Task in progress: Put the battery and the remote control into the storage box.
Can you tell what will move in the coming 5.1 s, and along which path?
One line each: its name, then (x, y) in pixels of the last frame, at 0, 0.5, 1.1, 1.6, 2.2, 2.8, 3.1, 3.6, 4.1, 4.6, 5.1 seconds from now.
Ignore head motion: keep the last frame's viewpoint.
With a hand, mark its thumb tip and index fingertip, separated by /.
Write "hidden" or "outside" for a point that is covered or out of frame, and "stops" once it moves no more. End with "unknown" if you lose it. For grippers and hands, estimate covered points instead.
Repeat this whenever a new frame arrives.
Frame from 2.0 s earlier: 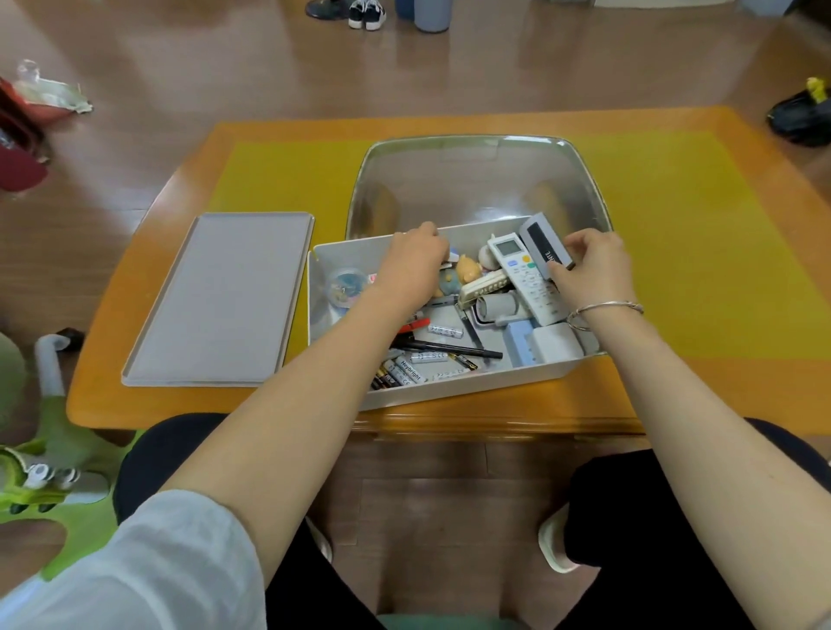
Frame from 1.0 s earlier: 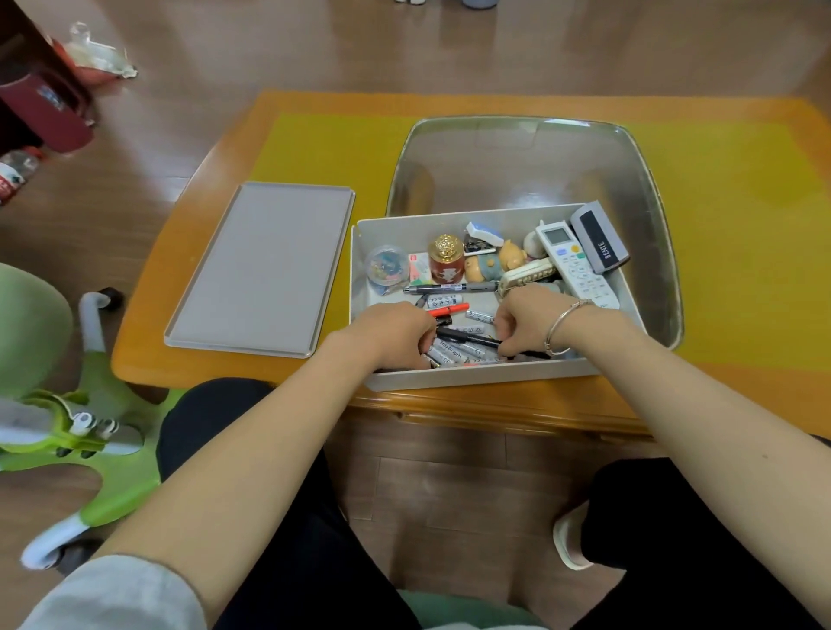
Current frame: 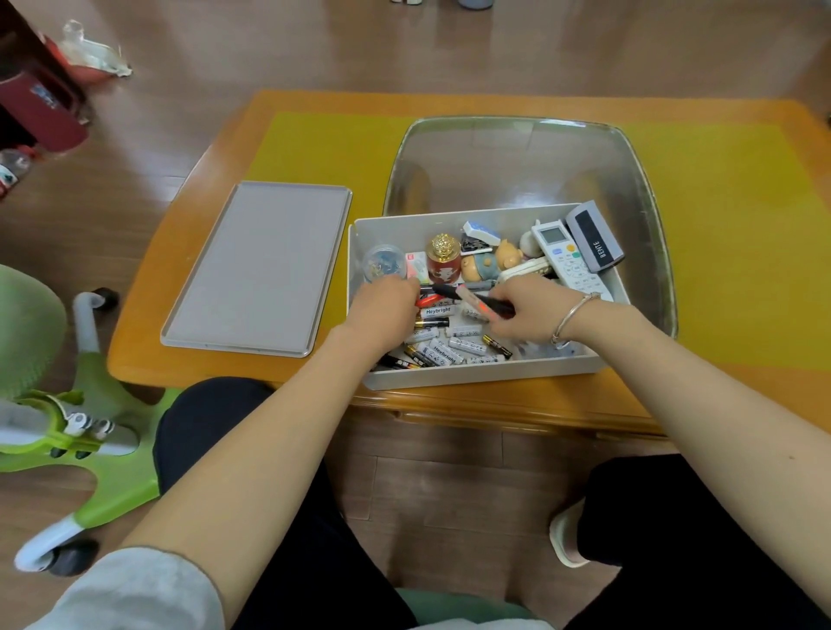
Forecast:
red pen: (428, 299) (480, 305) (581, 260) (578, 259) (571, 266) stops
thick black marker: (474, 299) (489, 276) (589, 236) (584, 237) (587, 249) stops
pale pink pen: (478, 305) (490, 289) (539, 266) (581, 247) (583, 266) stops
slim black pen: (508, 322) (508, 322) (508, 322) (508, 322) (508, 322) (499, 307) (487, 324) (432, 283) (431, 289) (421, 293) (394, 319)
grey and black gel pen: (448, 288) (448, 288) (448, 288) (448, 288) (448, 288) (448, 288) (448, 288) (448, 288) (421, 292) (405, 312) (397, 337)
grey and black gel pen: (390, 336) (390, 336) (390, 336) (390, 336) (390, 336) (390, 336) (390, 336) (390, 336) (390, 336) (390, 336) (380, 350)
left hand: (417, 300)/(415, 291) (479, 309)/(473, 299) (386, 277)/(358, 237) (362, 301)/(340, 243) (367, 301)/(340, 240) (371, 296)/(342, 241) (366, 298)/(341, 242) (353, 291)/(340, 242) (357, 294)/(357, 274) (344, 281)/(357, 281) (340, 282)/(353, 285)
right hand: (482, 326)/(497, 326) (479, 318)/(517, 316) (572, 263)/(607, 265) (564, 253)/(588, 234) (523, 338)/(519, 345) (514, 355)/(514, 356) (522, 343)/(523, 338) (450, 298)/(448, 292) (466, 284)/(459, 282) (434, 298)/(424, 291) (418, 312)/(407, 312)

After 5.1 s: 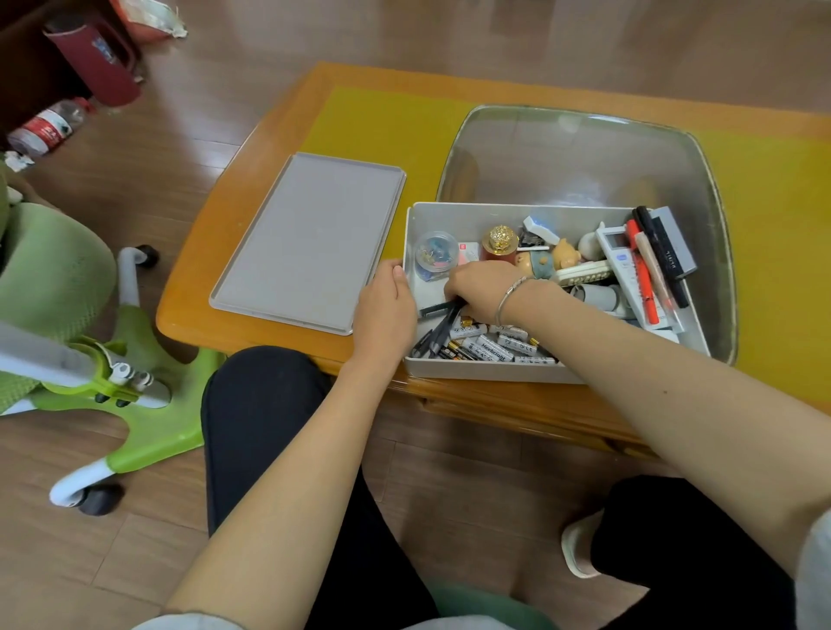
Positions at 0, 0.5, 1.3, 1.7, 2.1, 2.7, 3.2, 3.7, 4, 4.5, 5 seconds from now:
slim black pen: (440, 308) (446, 309) (571, 157) (666, 219) (658, 238) (657, 241) (658, 233) (685, 264) stops
grey and black gel pen: (444, 326) (450, 316) (562, 154) (660, 213) (649, 230) (644, 234) (643, 228) stops
grey and black gel pen: (430, 338) (440, 314) (577, 153) (666, 212) (656, 226) (653, 233) (661, 233) stops
black and gold battery: hidden hidden (447, 352) (447, 352) (447, 352) (447, 352) (447, 352) (447, 352) (448, 350) (456, 356) (450, 329)
left hand: (396, 264)/(407, 269) (397, 265)/(405, 267) (398, 265)/(404, 276) (420, 264)/(404, 239) (412, 274)/(402, 260) (406, 277)/(401, 264) (414, 276)/(397, 224) (425, 276)/(406, 226) (413, 274)/(410, 229) (424, 262)/(410, 227) (427, 262)/(413, 234)
right hand: (466, 303)/(454, 302) (481, 283)/(469, 279) (611, 185)/(605, 174) (649, 239)/(676, 259) (632, 275)/(677, 244) (661, 232)/(689, 245) (636, 239)/(671, 210) (458, 361)/(447, 323) (466, 348)/(461, 321) (455, 365)/(446, 356) (448, 336)/(437, 320)

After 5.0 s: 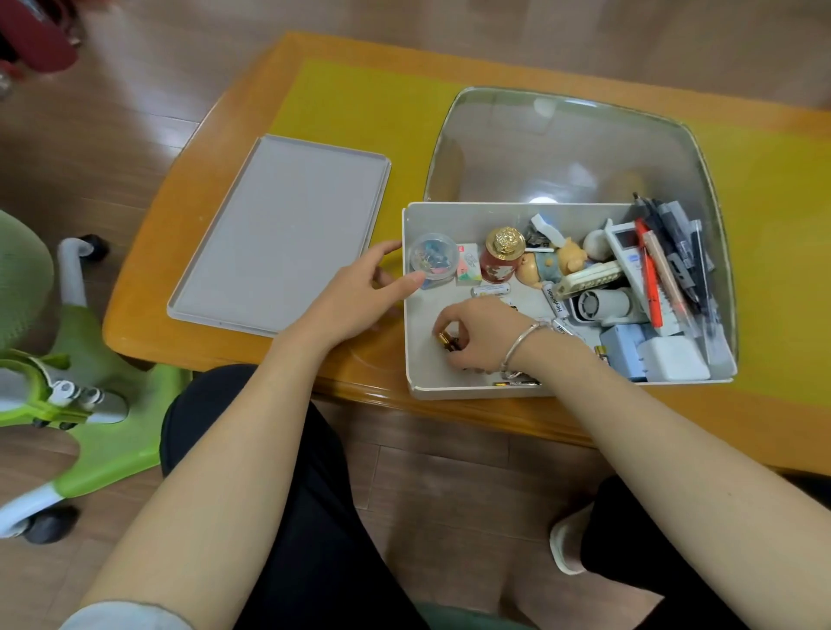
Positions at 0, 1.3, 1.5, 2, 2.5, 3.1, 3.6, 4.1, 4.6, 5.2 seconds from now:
black and gold battery: (448, 342) (417, 361) stops
white battery: hidden hidden hidden hidden (464, 340) (455, 332) (434, 328) (415, 324) stops
right hand: (445, 347)/(431, 329) (439, 360)/(435, 341) (428, 368)/(418, 345) (413, 376)/(416, 345) (443, 373)/(454, 343) (456, 340)/(455, 319) (408, 320)/(423, 299) (422, 327)/(412, 303) (416, 366)/(418, 306) (420, 366)/(417, 301)

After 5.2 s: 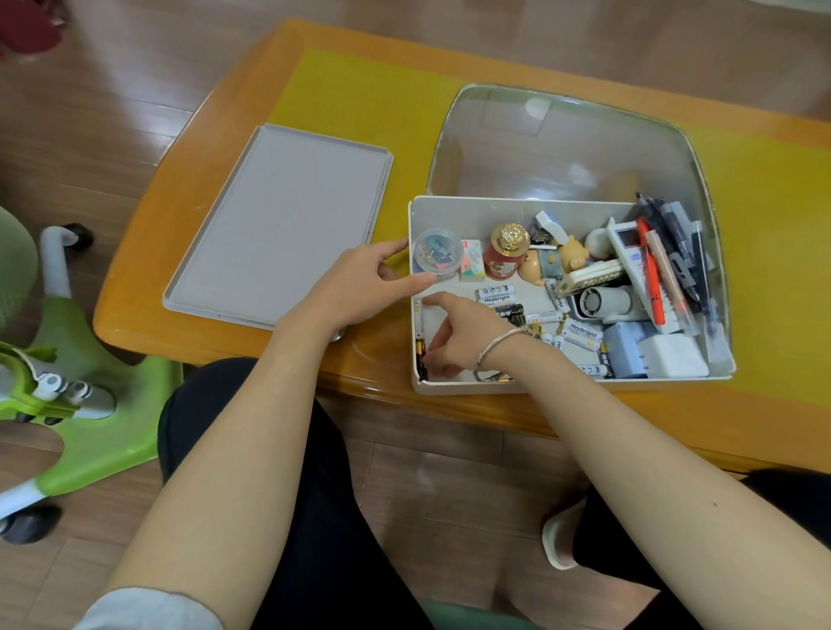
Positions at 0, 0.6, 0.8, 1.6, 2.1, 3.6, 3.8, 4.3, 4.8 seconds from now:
pair of black and gold batteries: hidden (519, 342) (518, 337) (483, 346) (444, 337) (432, 360) stops
black and gold battery: hidden (502, 315) (502, 315) (502, 315) (502, 315) (502, 315) (502, 315) (502, 315) (466, 313)
right hand: (423, 361)/(420, 296) (509, 310)/(508, 293) (497, 344)/(497, 325) (478, 349)/(462, 333) (435, 336)/(418, 292) (430, 368)/(439, 359) (434, 345)/(447, 342) (504, 317)/(508, 303) (466, 323)/(460, 299)

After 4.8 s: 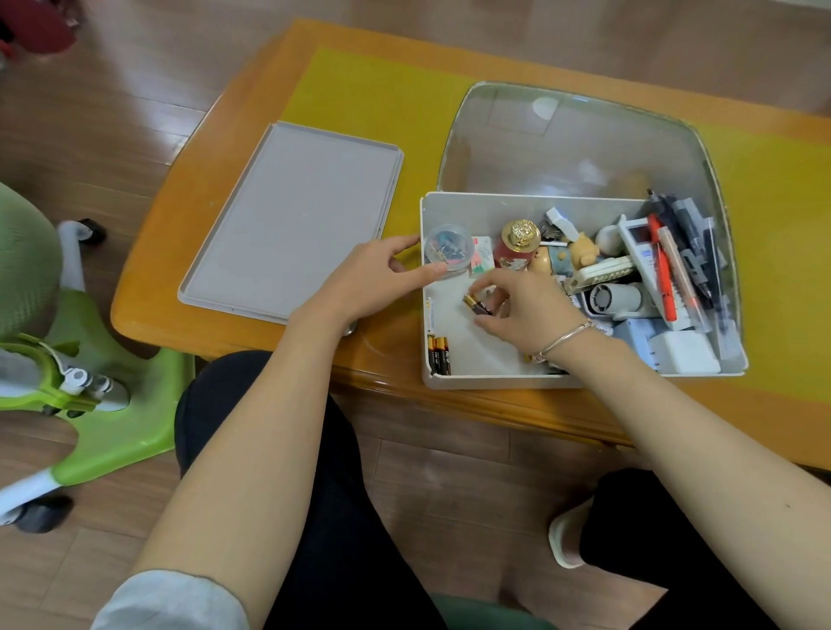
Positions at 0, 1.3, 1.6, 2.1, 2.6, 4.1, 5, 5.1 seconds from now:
black and gold battery: (478, 307) (458, 357) stops
white battery: hidden hidden hidden hidden (513, 308) (439, 315) stops
right hand: (477, 318)/(471, 295) (459, 360)/(454, 338) (458, 362)/(442, 338) (463, 365)/(448, 337) (528, 315)/(538, 317) (443, 310)/(446, 289) (452, 319)/(436, 293) (457, 317)/(443, 293)

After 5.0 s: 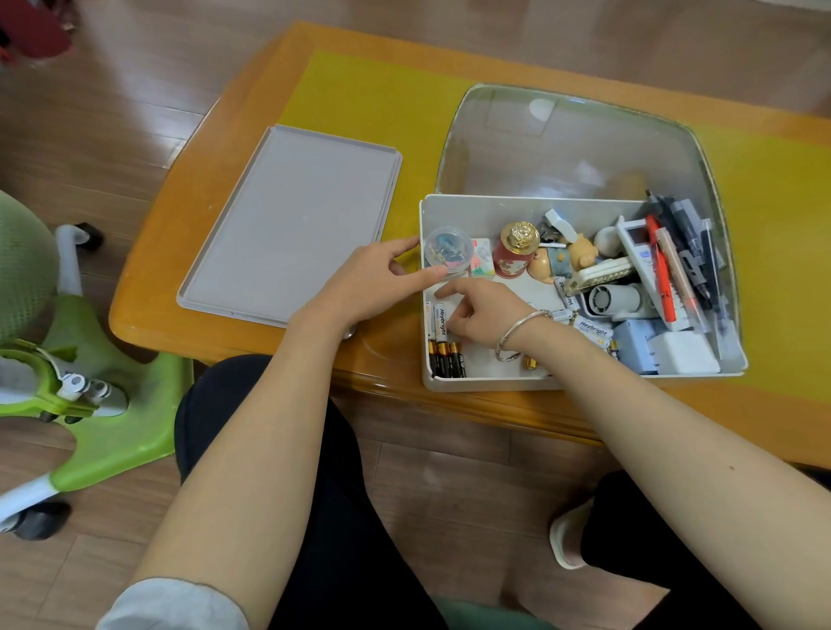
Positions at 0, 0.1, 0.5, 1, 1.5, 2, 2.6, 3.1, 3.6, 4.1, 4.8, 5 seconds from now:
white battery: hidden hidden hidden hidden (526, 309) (510, 298) (450, 321) stops
black and gold battery: (532, 358) (532, 358) (532, 358) (532, 358) (532, 358) (532, 358) (532, 358) (532, 358) (532, 358) (535, 354) (521, 356) (501, 350)
right hand: (452, 322)/(436, 295) (457, 320)/(443, 295) (460, 341)/(451, 314) (512, 300)/(503, 286) (504, 316)/(530, 297) (502, 306)/(507, 302) (452, 314)/(453, 298) (451, 319)/(445, 298) (493, 318)/(488, 305) (522, 354)/(527, 327) (510, 353)/(509, 337) (490, 336)/(493, 326)

